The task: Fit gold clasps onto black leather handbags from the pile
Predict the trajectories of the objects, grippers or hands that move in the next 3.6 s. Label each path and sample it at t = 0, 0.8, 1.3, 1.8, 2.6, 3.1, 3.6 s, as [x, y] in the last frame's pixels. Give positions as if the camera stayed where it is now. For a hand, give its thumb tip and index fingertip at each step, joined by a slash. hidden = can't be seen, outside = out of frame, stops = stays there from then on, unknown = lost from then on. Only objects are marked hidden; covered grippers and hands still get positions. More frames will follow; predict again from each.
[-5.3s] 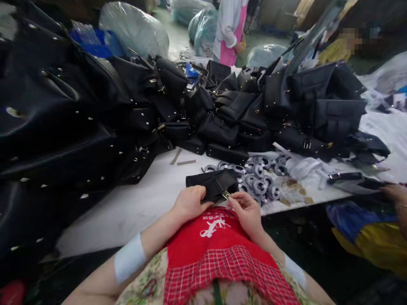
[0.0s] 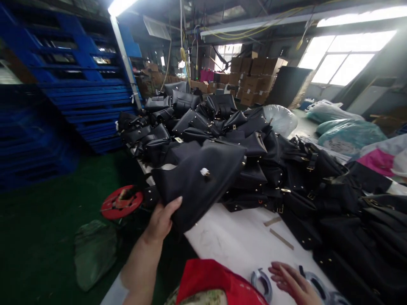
black leather handbag: [200, 182] [286, 251] [284, 251] [275, 245] [276, 252] outside outside
left hand: [182, 198]/[183, 192] [276, 291]/[256, 291] [280, 253]/[286, 253] [264, 223]/[256, 223] outside/[273, 291] [304, 300]/[286, 283] [282, 279]/[281, 274]
right hand: [280, 263]/[269, 259] [306, 272]/[304, 264] [297, 273]/[304, 259] [296, 264]/[298, 254] [295, 262]/[292, 266] outside [290, 283]/[290, 304]

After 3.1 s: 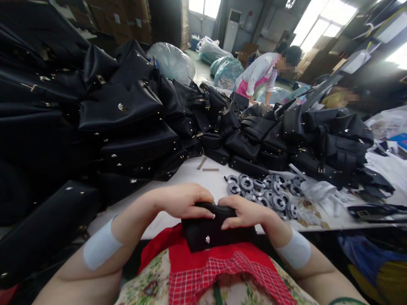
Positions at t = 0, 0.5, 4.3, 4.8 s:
black leather handbag: [216, 227] [217, 223] [219, 195] [230, 194]
left hand: [213, 213]/[203, 212] [204, 208]/[203, 205] [238, 214]/[238, 217] [216, 205]/[211, 208]
right hand: [220, 227]/[220, 217] [209, 204]/[215, 214] [217, 178]/[216, 184] [232, 172]/[229, 175]

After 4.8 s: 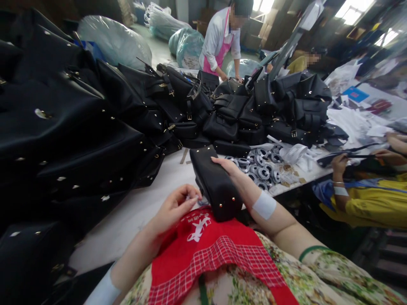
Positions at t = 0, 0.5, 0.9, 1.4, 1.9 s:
black leather handbag: [215, 182] [212, 162] [213, 164] [193, 178] [194, 190]
left hand: [198, 201]/[194, 205] [181, 186]/[186, 183] [158, 170]/[164, 175] [180, 179]/[184, 173] [188, 188]/[187, 184]
right hand: [212, 159]/[210, 164] [224, 156]/[221, 155] [238, 158]/[234, 154] [235, 151]/[229, 147] [193, 192]/[199, 198]

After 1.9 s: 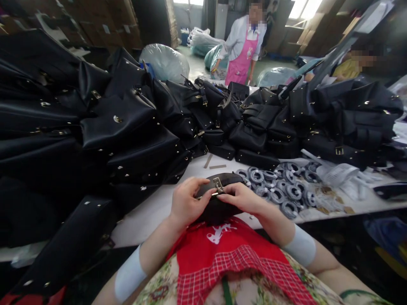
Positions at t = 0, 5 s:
left hand: [215, 192]/[213, 188] [98, 135]/[97, 145]
right hand: [218, 196]/[222, 203] [230, 199]/[229, 200]

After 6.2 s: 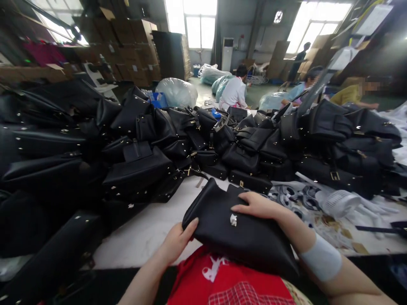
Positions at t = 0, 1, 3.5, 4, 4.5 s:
left hand: [196, 219]/[192, 235] [233, 232]/[226, 232] [210, 235]/[207, 237] [239, 230]/[242, 229] [254, 252]/[251, 255]

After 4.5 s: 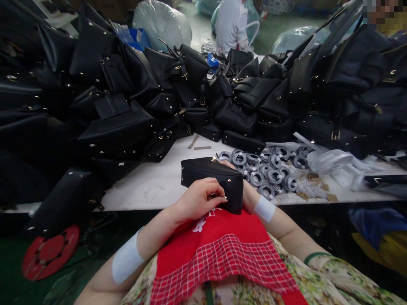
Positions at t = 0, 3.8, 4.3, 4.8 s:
black leather handbag: [214, 180] [230, 148] [222, 164] [220, 169]
right hand: [220, 159]/[215, 167] [246, 149]/[246, 144] [232, 175]/[234, 175] [229, 181]/[233, 181]

